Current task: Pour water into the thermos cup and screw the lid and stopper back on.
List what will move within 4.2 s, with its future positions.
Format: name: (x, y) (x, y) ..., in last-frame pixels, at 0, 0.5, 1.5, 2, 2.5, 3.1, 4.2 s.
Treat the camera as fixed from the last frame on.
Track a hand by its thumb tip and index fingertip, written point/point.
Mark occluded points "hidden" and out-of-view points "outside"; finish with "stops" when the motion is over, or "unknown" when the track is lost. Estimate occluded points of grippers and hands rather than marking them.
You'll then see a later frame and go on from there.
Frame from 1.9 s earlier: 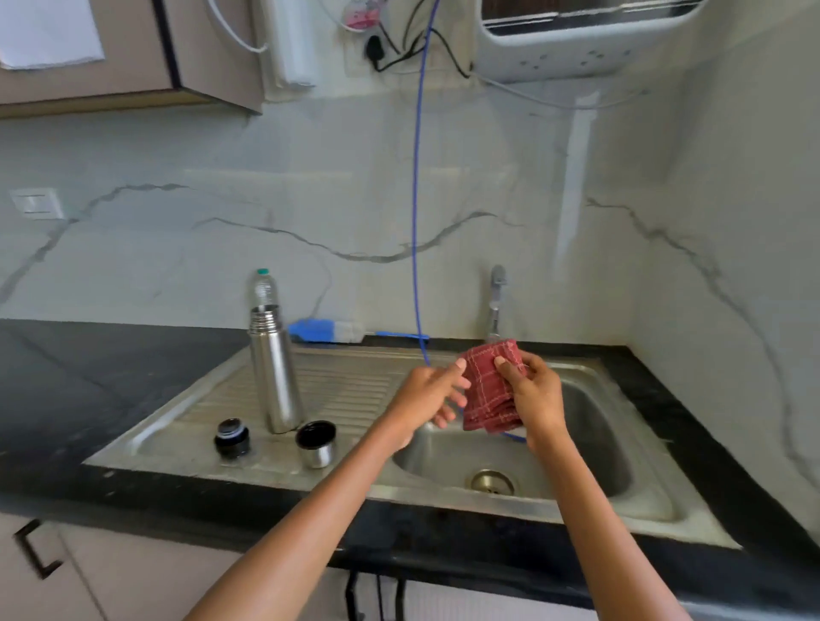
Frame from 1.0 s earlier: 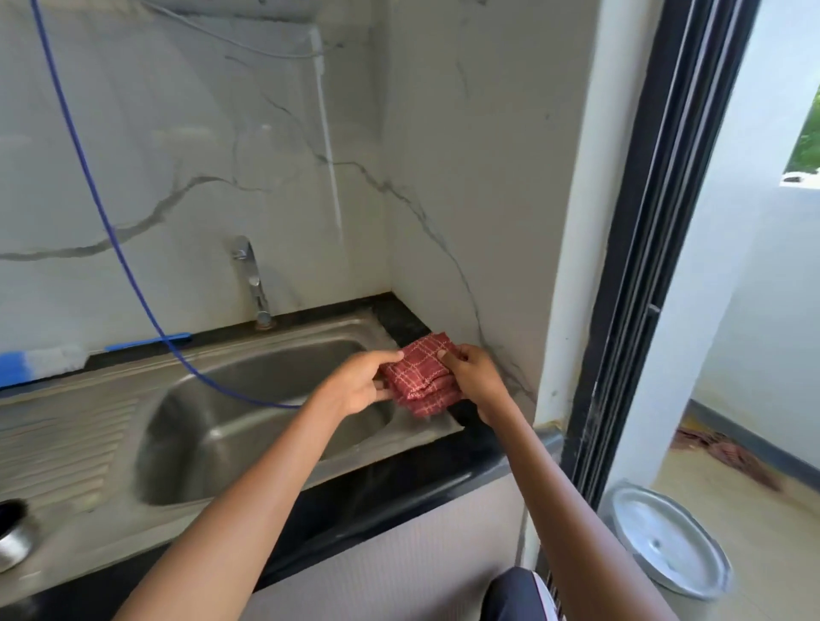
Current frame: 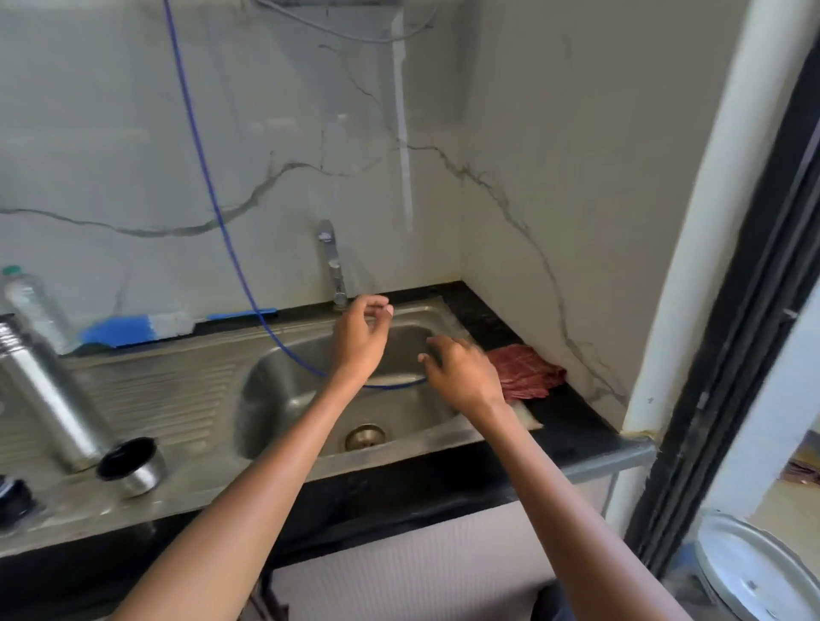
clear plastic water bottle: (38, 312) (38, 312) (38, 312) (33, 313) (23, 296) (101, 245) (230, 396)
teal bottle cap: (12, 270) (12, 270) (12, 270) (3, 271) (21, 251) (66, 164) (221, 319)
left hand: (386, 310)/(386, 306) outside outside outside outside outside (244, 419)/(209, 385)
right hand: (423, 355)/(431, 342) (136, 329)/(152, 331) (26, 313)/(47, 280) (5, 306)/(10, 267) (2, 284)/(26, 244) (53, 210)/(91, 180) (191, 397)/(220, 364)

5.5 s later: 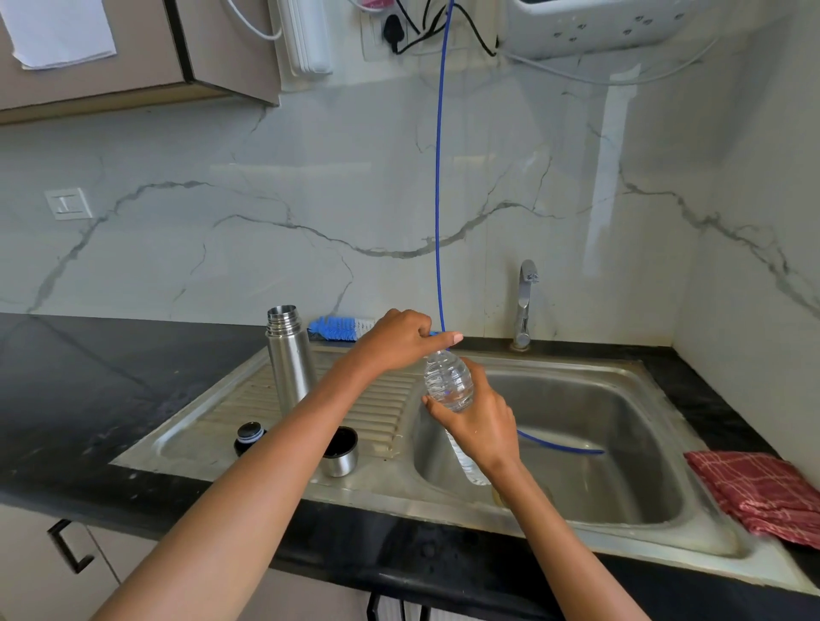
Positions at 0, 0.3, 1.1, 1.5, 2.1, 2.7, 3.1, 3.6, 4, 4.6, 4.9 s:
clear plastic water bottle: (457, 410) (453, 402) (437, 404) (430, 402) (436, 396) (443, 409) (440, 414) (432, 405) (424, 409) (382, 334) (370, 335)
teal bottle cap: (437, 335) (435, 331) (414, 333) (411, 331) (378, 331) (374, 385) (372, 413) stops
stainless steel thermos body: (291, 362) (291, 362) (291, 362) (291, 362) (291, 362) (291, 362) (291, 362) (295, 373) (293, 369) (281, 364) (274, 378)
left hand: (459, 333)/(417, 347) (431, 322)/(446, 317) (424, 324)/(421, 323) (410, 329)/(422, 322) (380, 327)/(378, 331) (384, 401)/(378, 379) (379, 396)/(372, 387) (306, 331)/(256, 320) (313, 339)/(280, 331) (314, 332)/(290, 308) (312, 354)/(288, 322)
right hand: (426, 395)/(458, 361) (420, 383)/(457, 353) (401, 381)/(438, 351) (397, 382)/(435, 350) (406, 380)/(435, 352) (411, 393)/(444, 365) (407, 400)/(439, 370) (399, 392)/(427, 362) (392, 395)/(419, 361) (344, 327)/(372, 289) (336, 339)/(352, 290)

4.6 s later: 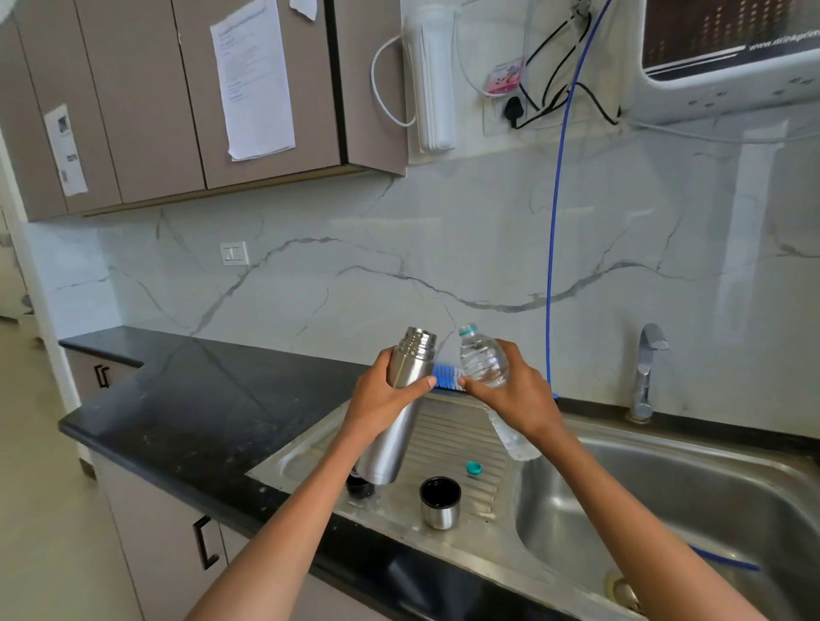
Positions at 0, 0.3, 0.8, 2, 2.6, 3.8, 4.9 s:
clear plastic water bottle: (497, 391) (485, 390) (478, 376) (480, 377) (480, 379) (482, 369) (481, 368)
stainless steel thermos body: (396, 407) (388, 421) (380, 426) (374, 434) stops
left hand: (433, 381)/(411, 357) (430, 402)/(409, 370) (420, 410)/(401, 371) (414, 421)/(398, 381) stops
right hand: (461, 380)/(487, 345) (453, 391)/(469, 344) (454, 390)/(455, 338) (454, 403)/(446, 340) (455, 402)/(447, 341) (458, 392)/(444, 334) (459, 389)/(440, 333)

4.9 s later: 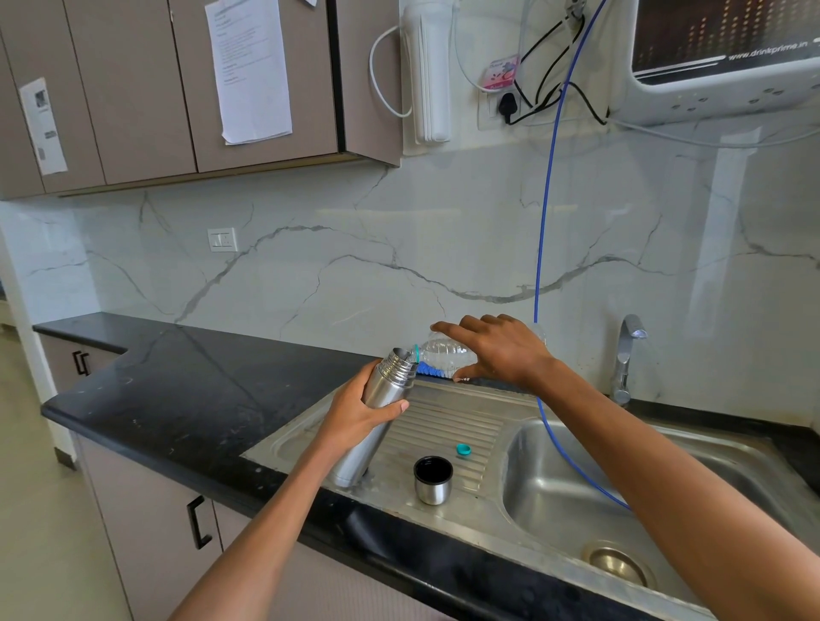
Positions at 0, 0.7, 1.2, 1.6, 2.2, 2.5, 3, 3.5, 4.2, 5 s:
clear plastic water bottle: (475, 352) (475, 351) (475, 350) (477, 348) (474, 346) (473, 339) (489, 321) (502, 336) (502, 347) (498, 349)
stainless steel thermos body: (373, 419) (375, 419) (377, 417) (383, 413) (384, 410) (381, 404) (395, 384) (413, 387) (413, 392) (412, 395)
left hand: (410, 405)/(396, 366) (410, 406)/(395, 366) (412, 406)/(397, 367) (416, 404)/(401, 364) (415, 400)/(400, 361) (412, 390)/(396, 350) (429, 374)/(411, 334) (441, 388)/(425, 344) (438, 398)/(427, 354) (434, 401)/(424, 355)
right hand: (453, 372)/(437, 318) (454, 371)/(437, 318) (453, 370)/(437, 317) (455, 369)/(439, 314) (451, 366)/(438, 311) (451, 360)/(439, 304) (467, 344)/(455, 288) (481, 359)/(469, 307) (481, 366)/(464, 316) (480, 368)/(459, 319)

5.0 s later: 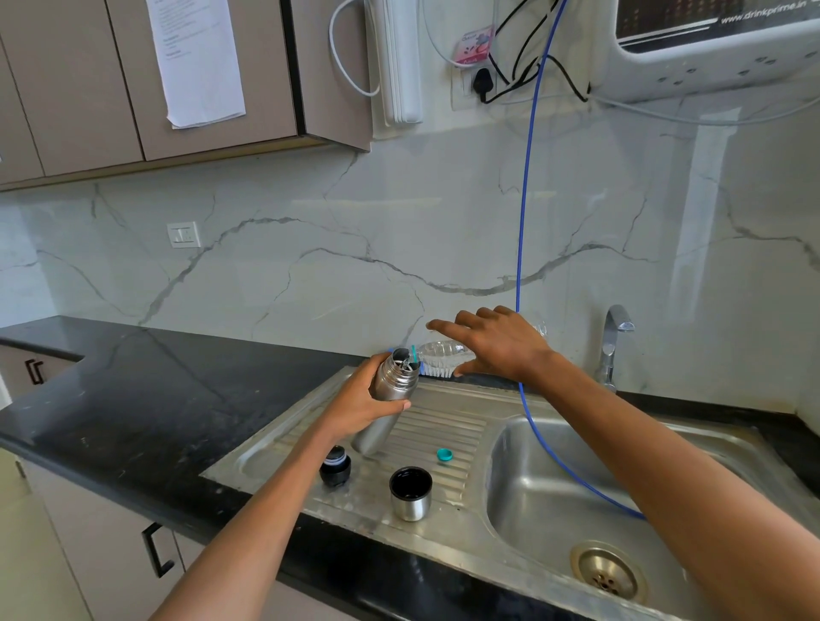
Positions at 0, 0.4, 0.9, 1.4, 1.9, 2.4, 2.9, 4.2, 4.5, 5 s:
clear plastic water bottle: (478, 348) (473, 347) (470, 347) (471, 345) (467, 342) (466, 338) (463, 331) (452, 304) (445, 299) (445, 294)
right hand: (458, 370)/(434, 317) (454, 370)/(430, 317) (453, 367)/(427, 317) (453, 368)/(427, 317) (451, 366)/(423, 318) (455, 362)/(422, 318) (461, 361)/(422, 318) (465, 329)/(409, 308) (462, 313)/(402, 307) (462, 316)/(399, 304)

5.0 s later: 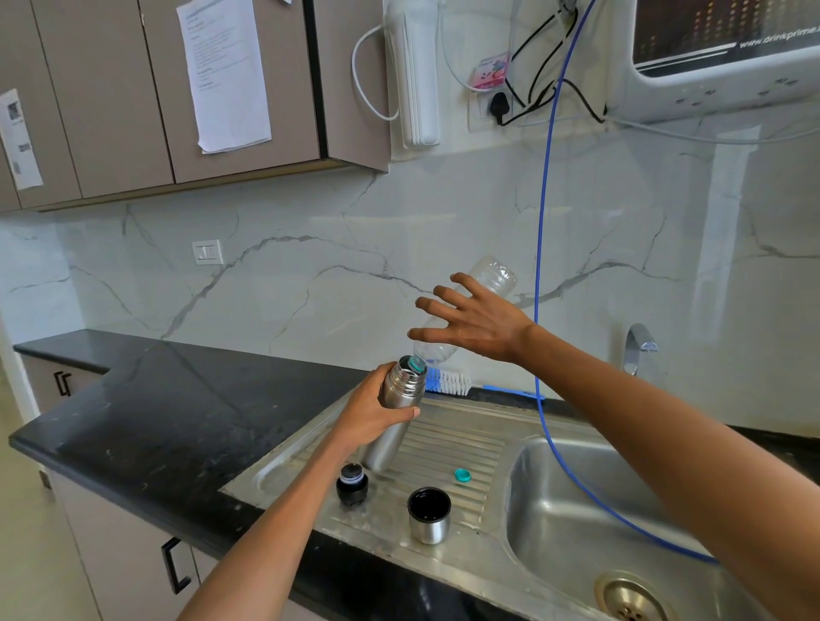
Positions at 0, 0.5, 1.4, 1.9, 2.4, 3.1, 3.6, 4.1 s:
clear plastic water bottle: (464, 312) (474, 332) (476, 326) (476, 363) (454, 394) (448, 402) stops
left hand: (419, 414)/(406, 366) (420, 417)/(408, 369) (423, 419)/(410, 372) (417, 391)/(396, 359) (409, 383)/(387, 361) (409, 393)/(388, 376) (416, 395)/(387, 372) (438, 394)/(438, 390)
right hand: (481, 334)/(418, 323) (467, 369)/(429, 324) (457, 373)/(426, 326) (444, 350)/(460, 324) (443, 373)/(465, 366) (436, 381)/(453, 378) (431, 389)/(451, 378) (440, 401)/(470, 382)

